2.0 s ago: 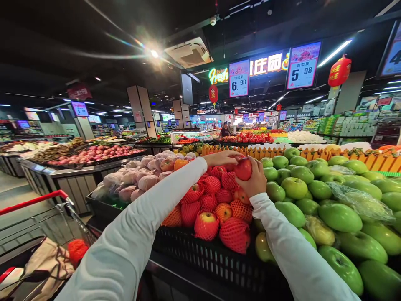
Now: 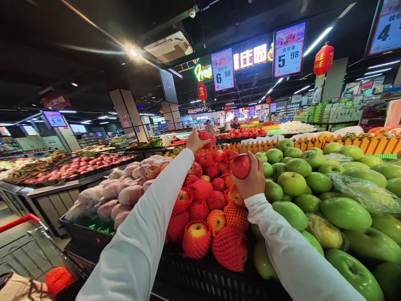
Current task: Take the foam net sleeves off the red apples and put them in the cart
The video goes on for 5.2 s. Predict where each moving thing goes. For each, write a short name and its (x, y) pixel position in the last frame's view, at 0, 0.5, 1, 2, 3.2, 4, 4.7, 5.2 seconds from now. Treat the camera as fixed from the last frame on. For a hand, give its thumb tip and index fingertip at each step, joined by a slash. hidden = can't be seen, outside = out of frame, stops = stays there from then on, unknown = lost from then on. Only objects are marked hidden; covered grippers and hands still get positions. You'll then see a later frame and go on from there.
apple in red foam net: (207, 139) (210, 152) (215, 170) (215, 170) hidden hidden hidden hidden
apple in red foam net: hidden hidden hidden (211, 145) (209, 163) (205, 176) (201, 187) (201, 187)
apple in red foam net: hidden hidden hidden hidden hidden hidden (192, 180) (186, 154)

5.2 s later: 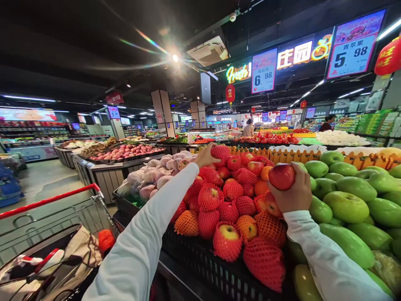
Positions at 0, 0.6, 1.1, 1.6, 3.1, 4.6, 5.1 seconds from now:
bare red apple: (282, 176) (282, 176) (281, 177) (281, 177) (291, 175) hidden hidden
apple in red foam net: (220, 155) (258, 181) (255, 187) (255, 187) (255, 187) hidden hidden
left hand: (221, 161)/(218, 147) (257, 188)/(257, 172) (218, 174)/(212, 175) unknown
right hand: (269, 179)/(291, 162) (269, 180)/(291, 163) (268, 179)/(290, 163) (269, 180)/(291, 163) (276, 177)/(303, 164) unknown

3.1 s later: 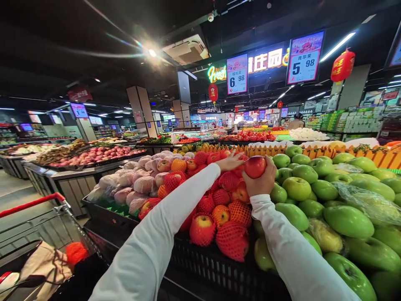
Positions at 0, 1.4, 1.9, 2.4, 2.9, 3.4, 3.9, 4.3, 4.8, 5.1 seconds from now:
bare red apple: (255, 166) hidden hidden (252, 168) (245, 170) (241, 175) (231, 183) (227, 187) (222, 190) (234, 177)
orange foam net sleeve: hidden outside outside (119, 267) (237, 149) (224, 150) (232, 157) (228, 165) (227, 163) (234, 154)
left hand: (243, 165)/(246, 163) outside outside unknown

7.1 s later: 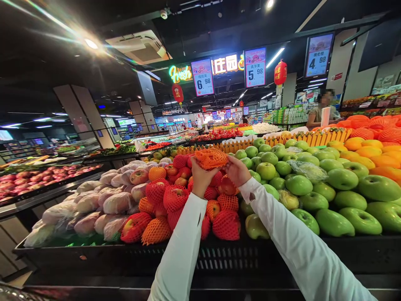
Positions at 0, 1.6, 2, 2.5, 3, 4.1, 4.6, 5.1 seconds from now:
bare red apple: (211, 161) (222, 162) (216, 170) (212, 171) (220, 165) (212, 169) (209, 177) (218, 166)
orange foam net sleeve: (211, 158) (222, 161) (216, 167) (212, 169) (220, 165) (212, 167) (209, 176) (218, 166)
left hand: (220, 166)/(202, 157) (226, 174)/(214, 160) (208, 157)/(206, 160) (201, 155)/(201, 162) (210, 159)/(211, 160) (203, 156)/(208, 159) (199, 155)/(201, 162) (201, 156)/(206, 154)
right hand: (227, 156)/(224, 158) (227, 154)/(222, 155) (216, 173)/(222, 158) (210, 177)/(216, 160) (222, 162)/(220, 158) (211, 171)/(215, 162) (208, 180)/(211, 170) (220, 158)/(227, 152)

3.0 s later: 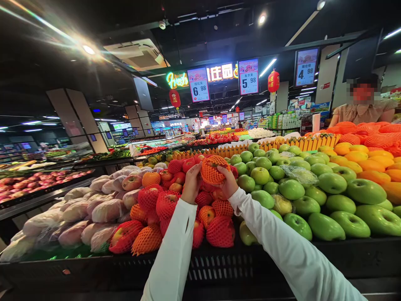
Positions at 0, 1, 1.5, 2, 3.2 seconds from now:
bare red apple: (214, 171) (206, 174) (203, 182) (212, 171) (162, 172)
orange foam net sleeve: (214, 170) (206, 172) (203, 181) (212, 171) (162, 171)
left hand: (204, 164)/(205, 165) (197, 162)/(203, 165) (193, 160)/(195, 168) (195, 162)/(200, 159) (172, 175)/(155, 167)
right hand: (216, 167)/(214, 163) (204, 176)/(209, 167) (202, 186)/(205, 176) (214, 164)/(221, 157) (215, 180)/(223, 174)

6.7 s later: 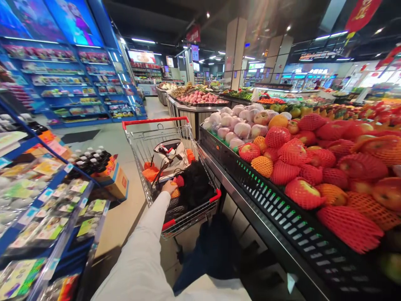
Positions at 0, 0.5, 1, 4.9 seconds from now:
bunch of red and orange foam net sleeves: hidden hidden outside (397, 160)

